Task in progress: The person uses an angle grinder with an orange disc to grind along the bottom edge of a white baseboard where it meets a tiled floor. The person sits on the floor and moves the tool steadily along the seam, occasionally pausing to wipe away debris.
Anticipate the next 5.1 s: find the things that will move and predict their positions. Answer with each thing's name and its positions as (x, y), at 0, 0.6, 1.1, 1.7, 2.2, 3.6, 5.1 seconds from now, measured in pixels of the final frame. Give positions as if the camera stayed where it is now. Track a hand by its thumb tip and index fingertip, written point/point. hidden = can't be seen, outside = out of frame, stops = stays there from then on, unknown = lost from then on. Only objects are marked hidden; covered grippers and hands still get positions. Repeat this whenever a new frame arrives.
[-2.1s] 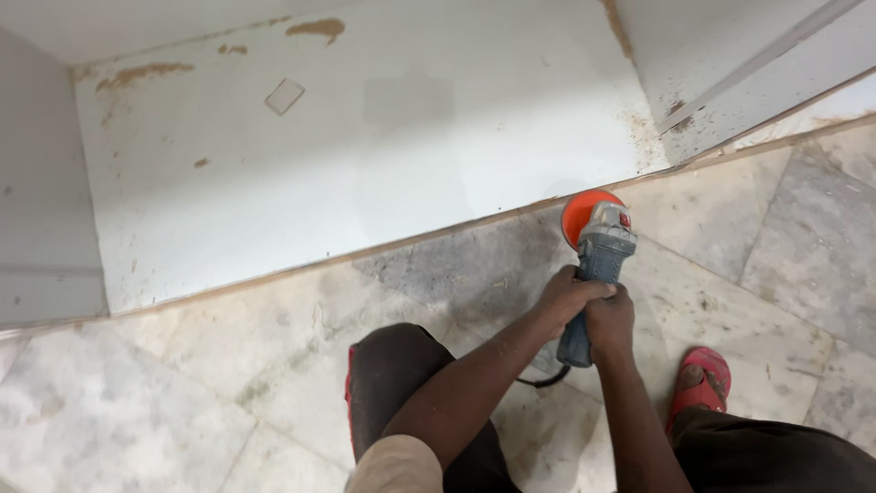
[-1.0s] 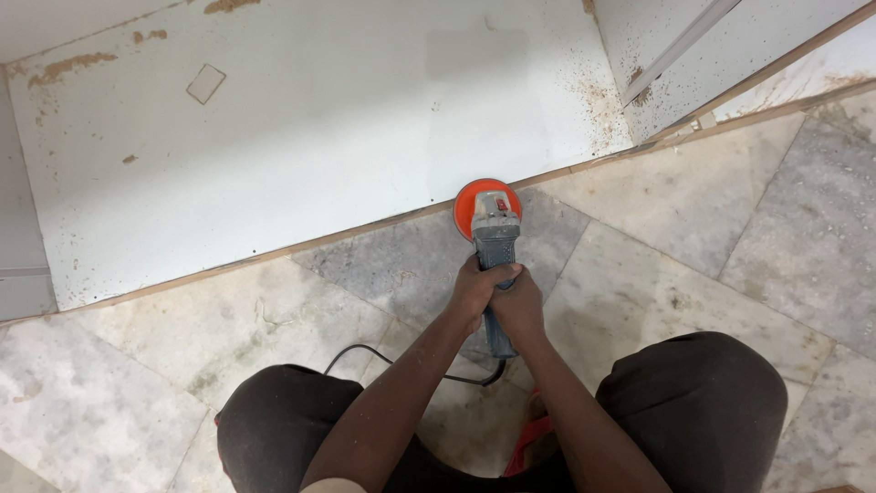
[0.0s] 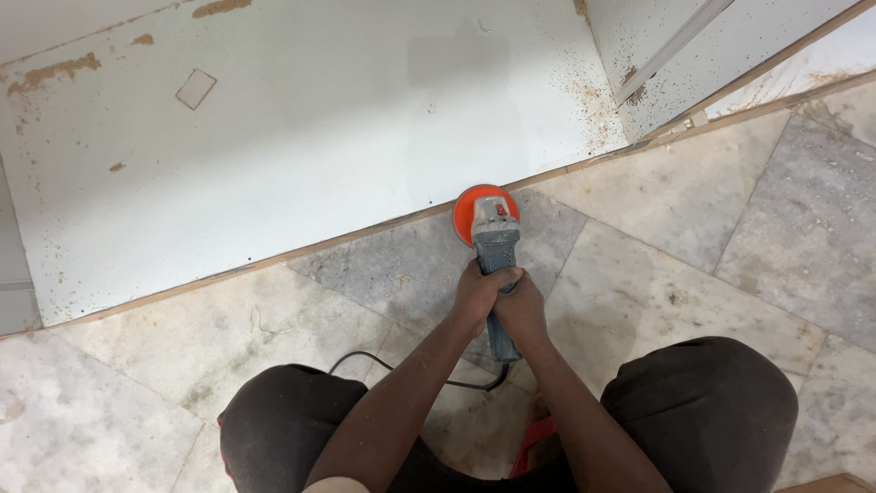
grey angle grinder with orange disc: (495, 256) (500, 255) (472, 264) (499, 256) (457, 270) (429, 274) (472, 261)
left hand: (516, 269)/(502, 262) (520, 268)/(509, 261) (492, 277)/(481, 271) (517, 269)/(504, 263) (476, 281)/(468, 275) (448, 284)/(440, 279) (491, 272)/(477, 270)
right hand: (488, 282)/(504, 276) (492, 281)/(507, 275) (469, 295)/(484, 285) (493, 281)/(506, 276) (453, 298)/(470, 289) (426, 303)/(442, 292) (467, 288)/(481, 282)

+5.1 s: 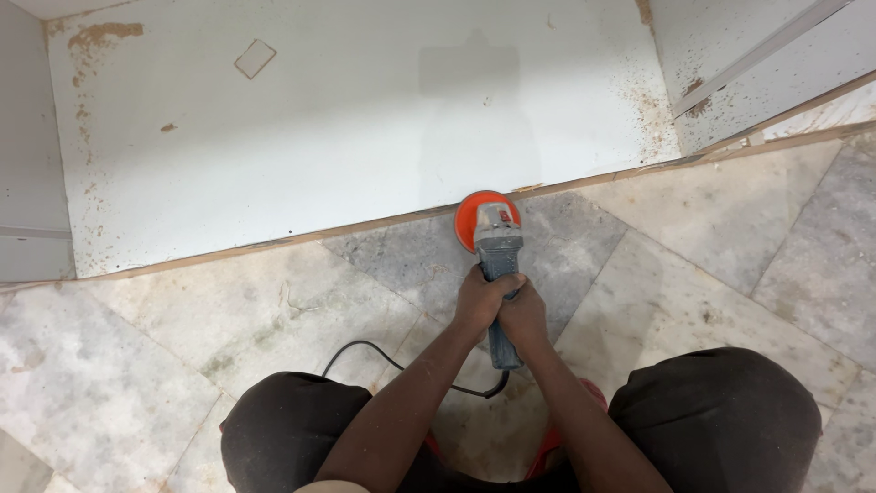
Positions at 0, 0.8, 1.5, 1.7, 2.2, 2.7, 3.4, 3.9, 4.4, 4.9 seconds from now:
grey angle grinder with orange disc: (498, 262) (488, 266) (425, 276) (404, 280) (441, 269) (454, 269) (383, 273) (456, 264) (451, 272) (433, 277)
left hand: (518, 275)/(503, 271) (508, 282)/(494, 277) (442, 290)/(433, 286) (421, 293)/(414, 287) (458, 286)/(445, 279) (470, 285)/(460, 279) (399, 285)/(393, 280) (473, 286)/(457, 280) (467, 288)/(456, 283) (451, 289)/(440, 286)
right hand: (492, 288)/(506, 283) (481, 294)/(496, 287) (419, 309)/(437, 299) (401, 314)/(420, 303) (436, 300)/(450, 293) (447, 299)/(463, 291) (380, 305)/(402, 293) (448, 297)/(462, 292) (445, 303)/(459, 296) (431, 307)/(447, 297)

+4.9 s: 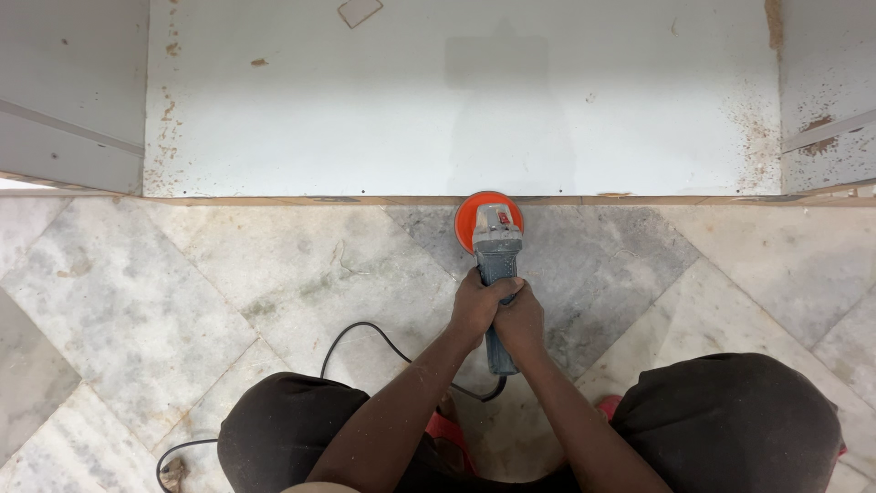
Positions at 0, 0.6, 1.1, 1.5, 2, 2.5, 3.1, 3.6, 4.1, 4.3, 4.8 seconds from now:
grey angle grinder with orange disc: (497, 264) (596, 266) (626, 269) (605, 268) (596, 266) (611, 261) (575, 263) (569, 264) (570, 261) (583, 258) (583, 259)
left hand: (518, 280)/(502, 274) (616, 289)/(592, 279) (647, 293)/(620, 282) (628, 290)/(606, 281) (622, 287)/(602, 279) (637, 281)/(618, 274) (599, 281)/(580, 273) (592, 283)/(574, 277) (592, 282)/(569, 275) (605, 280)/(581, 273) (608, 278)/(586, 272)
right hand: (490, 294)/(505, 287) (577, 294)/(585, 291) (608, 296)/(616, 295) (590, 294)/(603, 294) (586, 295)/(596, 292) (598, 289)/(610, 287) (567, 292)/(579, 287) (556, 292)/(571, 289) (556, 291)/(569, 288) (568, 285)/(583, 283) (570, 287)/(583, 284)

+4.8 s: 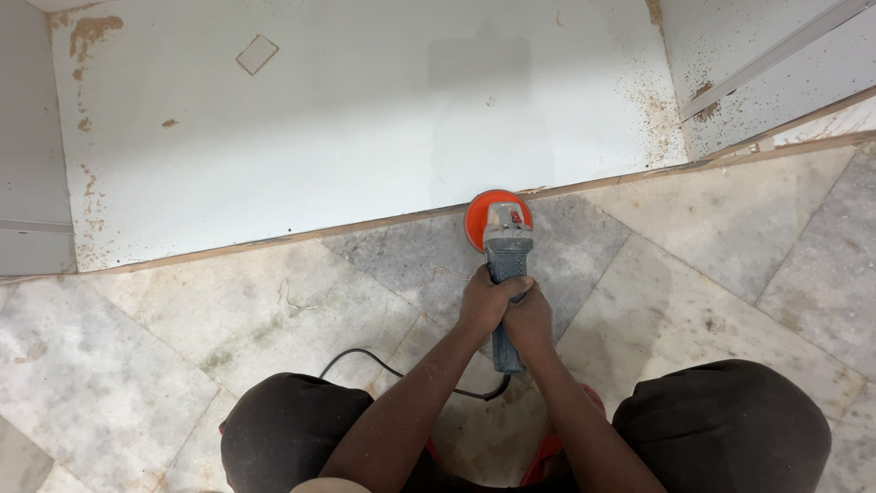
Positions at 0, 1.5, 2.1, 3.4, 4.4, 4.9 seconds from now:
grey angle grinder with orange disc: (506, 263) (512, 264) (457, 278) (631, 254) (632, 268) (604, 264)
left hand: (527, 279)/(511, 274) (530, 282)/(515, 277) (476, 291)/(467, 285) (579, 249)/(587, 253) (514, 209)/(520, 182) (515, 254)/(501, 236)
right hand: (499, 291)/(514, 286) (502, 295)/(516, 289) (452, 311)/(468, 301) (592, 284)/(608, 271) (594, 297)/(611, 286) (575, 287)/(591, 282)

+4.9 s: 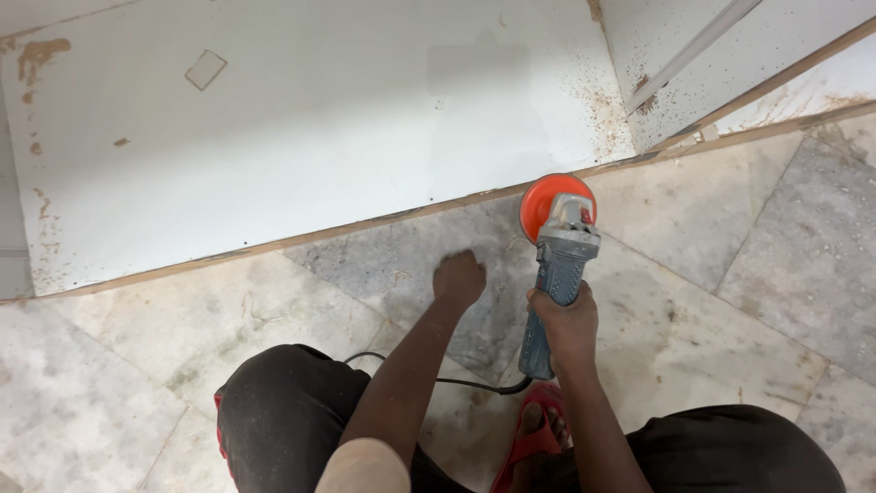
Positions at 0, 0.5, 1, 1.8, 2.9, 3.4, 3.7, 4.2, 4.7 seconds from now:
grey angle grinder with orange disc: (560, 267) (566, 257) (554, 256) (549, 247) (554, 270) (576, 264) (569, 260) (572, 258) (577, 260)
left hand: (477, 260)/(464, 243) (482, 229)/(481, 193) (482, 228)/(489, 199) (488, 237)/(484, 229) (515, 253)/(503, 235) (474, 223)/(484, 194) (477, 226)/(491, 201) (480, 226)/(488, 198) (486, 186)/(487, 184)
right hand: (533, 291)/(549, 285) (538, 281)/(554, 277) (531, 282)/(553, 278) (524, 273)/(546, 270) (527, 292)/(548, 293) (547, 287)/(566, 287) stops

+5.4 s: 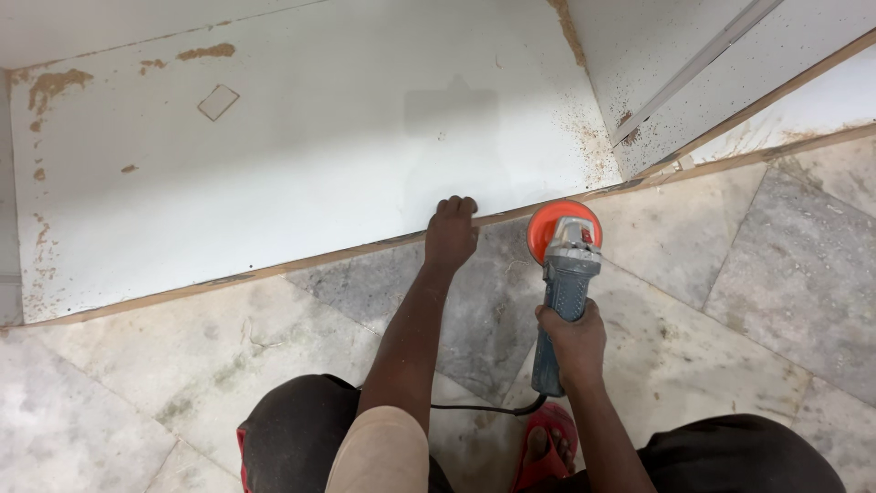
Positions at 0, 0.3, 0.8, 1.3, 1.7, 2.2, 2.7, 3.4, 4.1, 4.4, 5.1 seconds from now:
grey angle grinder with orange disc: (567, 286) (558, 273) (582, 276) (578, 278) (569, 282) (540, 280) (528, 298) (528, 303) (498, 309) (537, 295) (546, 297)
left hand: (476, 229)/(472, 210) (468, 236)/(468, 209) (495, 207)/(499, 207) (493, 206)/(490, 201) (463, 223)/(467, 218) (480, 340)/(483, 329) (546, 322)/(523, 310) (543, 322)/(527, 313) (517, 332)/(505, 321) (552, 317)/(536, 305) (562, 318)/(549, 309)
right hand: (541, 309)/(558, 307) (532, 293)/(547, 292) (557, 296)/(571, 295) (552, 297)/(568, 297) (543, 302)/(557, 300) (515, 301)/(530, 298) (514, 321)/(531, 321) (526, 327)/(531, 324) (499, 335)/(508, 328) (531, 320)/(539, 317) (541, 321)/(549, 319)

